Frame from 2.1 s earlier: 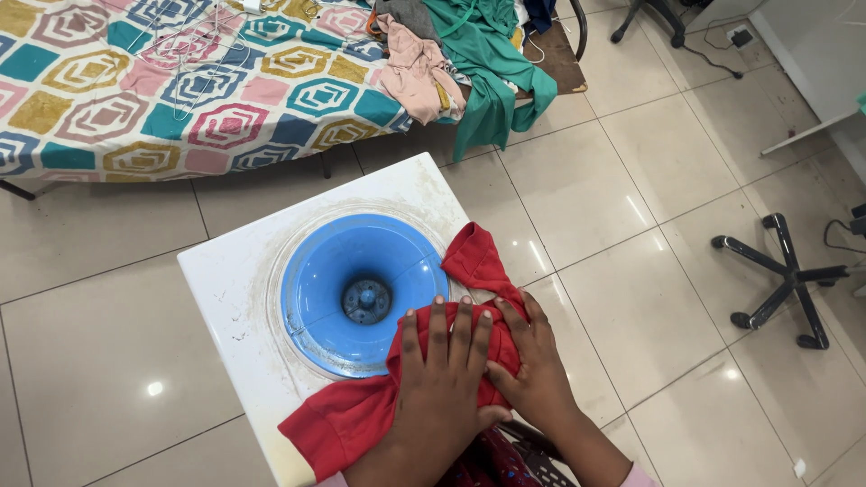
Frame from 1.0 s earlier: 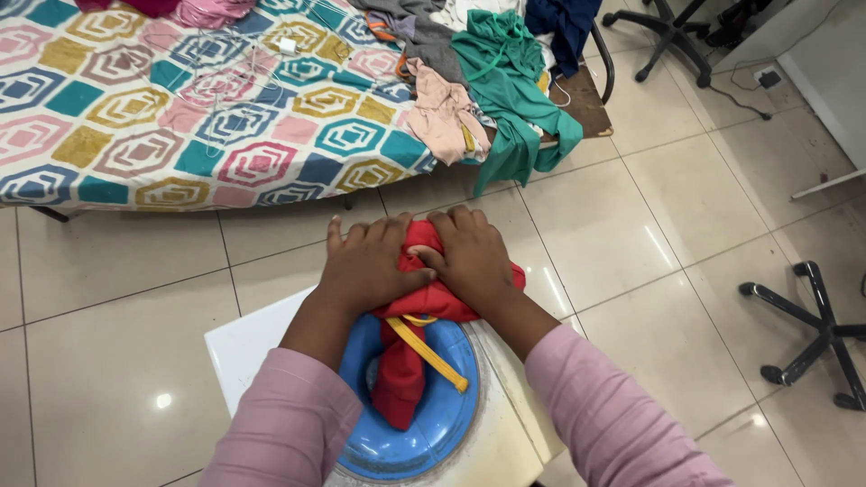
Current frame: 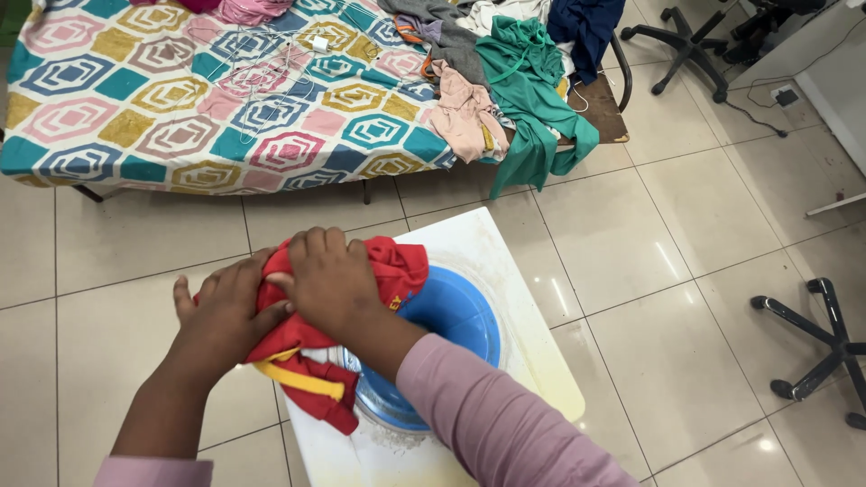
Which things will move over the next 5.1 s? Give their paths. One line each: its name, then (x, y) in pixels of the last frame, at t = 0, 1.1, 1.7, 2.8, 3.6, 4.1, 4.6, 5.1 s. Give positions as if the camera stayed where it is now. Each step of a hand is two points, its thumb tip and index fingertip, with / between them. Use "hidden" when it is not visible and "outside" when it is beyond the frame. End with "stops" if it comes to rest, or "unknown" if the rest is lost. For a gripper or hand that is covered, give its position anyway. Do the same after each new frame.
red garment with yellow drawstrings: (311, 304) (347, 459) (439, 434) (433, 285) (377, 287) (305, 317) (307, 378) (317, 461)
left hand: (291, 312)/(265, 254) outside/(312, 483) (460, 447)/(459, 412) (478, 312)/(457, 228) (384, 286)/(347, 230) (306, 315)/(270, 251) (300, 397)/(243, 338) outside/(256, 431)
right hand: (274, 281)/(303, 242) outside/(337, 471) (462, 457)/(470, 404) (466, 271)/(473, 235) (362, 256)/(370, 232) (278, 275)/(292, 238) (260, 371)/(254, 323) (273, 475)/(261, 431)

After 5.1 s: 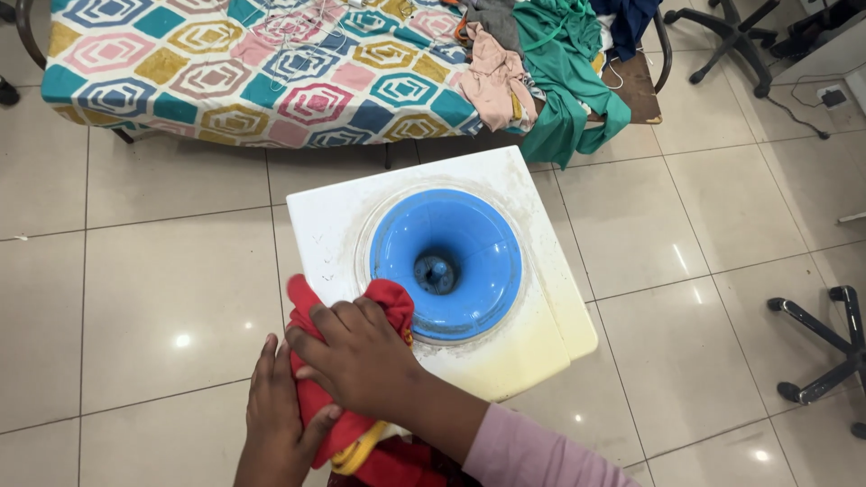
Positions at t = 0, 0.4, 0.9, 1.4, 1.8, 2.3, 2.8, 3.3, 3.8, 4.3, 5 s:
red garment with yellow drawstrings: (338, 372) (328, 399) (408, 355) (473, 352) (502, 313) (481, 229) (428, 228) (327, 256) (320, 267) (318, 351) (358, 407)
left hand: (340, 404)/(283, 343) (316, 448)/(281, 418) (428, 430)/(398, 356) (497, 391)/(499, 338) (547, 367)/(546, 278) (525, 257)/(501, 174) (447, 214)/(421, 161) (327, 249)/(298, 187) (311, 310)/(267, 242) (309, 410)/(264, 341) (381, 455)/(345, 401)
right hand: (301, 372)/(293, 332) (325, 464)/(304, 421) (401, 436)/(412, 356) (480, 407)/(513, 332) (531, 347)/(550, 283) (512, 240)/(513, 177) (426, 201)/(432, 161) (304, 230)/(316, 180) (286, 293)/(283, 223) (291, 396)/(278, 320) (376, 465)/(368, 407)

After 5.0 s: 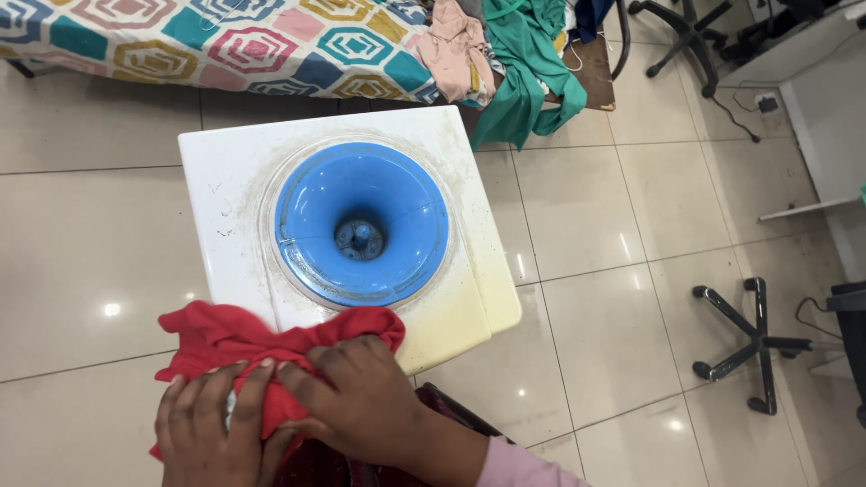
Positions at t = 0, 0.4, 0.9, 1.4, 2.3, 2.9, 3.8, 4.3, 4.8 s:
red garment with yellow drawstrings: (277, 368) (326, 349) (403, 345) (440, 298) (411, 169) (342, 178) (274, 207) (266, 258) (289, 359)
left hand: (304, 417)/(264, 361) (372, 415)/(328, 335) (453, 393)/(446, 316) (499, 337)/(498, 252) (441, 184)/(442, 112) (356, 153)/(337, 114) (255, 248)/(213, 173) (252, 311)/(214, 249) (286, 406)/(256, 399)
right hand: (293, 427)/(284, 367) (355, 385)/(359, 328) (457, 366)/(471, 318) (495, 297)/(508, 252) (436, 130)/(451, 96) (327, 117)/(340, 98) (191, 219)/(220, 162) (179, 305)/(214, 252) (200, 426)/(221, 364)

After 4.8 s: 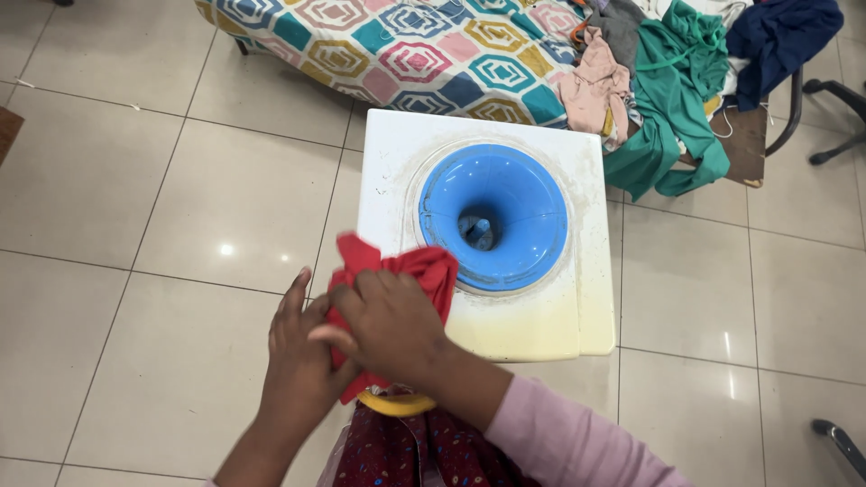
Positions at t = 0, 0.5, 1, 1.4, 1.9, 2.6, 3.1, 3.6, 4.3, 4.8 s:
red garment with yellow drawstrings: (386, 311) (406, 318) (476, 328) (511, 319) (539, 292) (517, 212) (488, 191) (412, 196) (385, 270) (384, 312)
left hand: (368, 354)/(350, 336) (430, 364)/(401, 294) (515, 380)/(499, 305) (572, 370)/(567, 288) (599, 314)/(577, 239) (554, 197)/(548, 137) (505, 166)/(491, 120) (400, 175)/(390, 118) (363, 269)/(352, 211) (362, 349)/(347, 285)
right hand: (311, 336)/(336, 294) (406, 350)/(418, 297) (504, 359)/(516, 311) (563, 343)/(577, 297) (589, 278)/(580, 239) (555, 160)/(560, 135) (498, 137)/(505, 130) (388, 139)/(407, 121) (342, 234)/(360, 195) (351, 336)/(367, 284)

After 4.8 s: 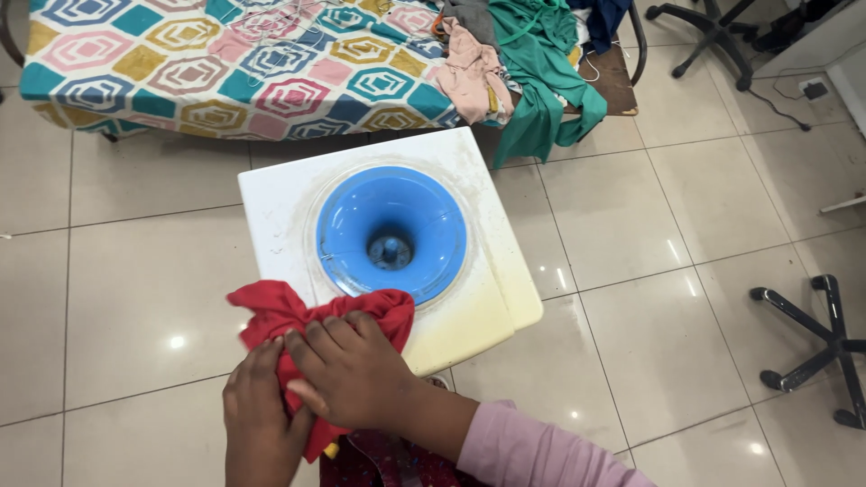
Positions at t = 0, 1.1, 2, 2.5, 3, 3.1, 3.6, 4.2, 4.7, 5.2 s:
red garment with yellow drawstrings: (322, 352) (439, 336) (462, 249) (429, 201) (388, 200) (378, 207) (316, 229) (316, 264) (339, 342) (414, 335)
left hand: (314, 394)/(276, 339) (496, 350)/(494, 288) (505, 245)/(483, 187) (457, 183)/(440, 137) (413, 166)/(390, 143) (401, 168)/(375, 143) (332, 206)/(297, 167) (304, 277)/(276, 227) (345, 364)/(318, 317) (430, 360)/(417, 317)
right hand: (292, 389)/(292, 332) (492, 337)/(503, 292) (498, 212)/(491, 192) (451, 152)/(446, 139) (398, 139)/(404, 140) (383, 138)/(392, 140) (307, 169)/(321, 166) (295, 240)/(297, 228) (328, 339)/(327, 313) (432, 334)/(428, 311)

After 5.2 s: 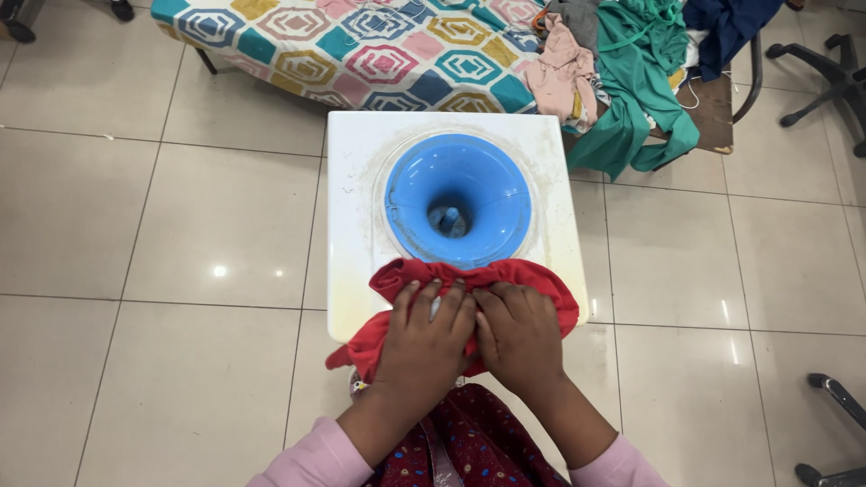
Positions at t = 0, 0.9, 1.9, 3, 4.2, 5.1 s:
red garment with yellow drawstrings: (460, 311) (505, 275) (492, 207) (398, 232) (377, 301) (498, 307)
left hand: (470, 339)/(467, 294) (549, 257)/(553, 240) (511, 158)/(508, 130) (371, 195)/(350, 156) (387, 354)/(346, 299) (532, 344)/(520, 294)
right hand: (478, 315)/(479, 291) (563, 248)/(554, 224) (520, 134)/(517, 125) (360, 161)/(364, 129) (368, 326)/(373, 279) (534, 329)/(536, 284)

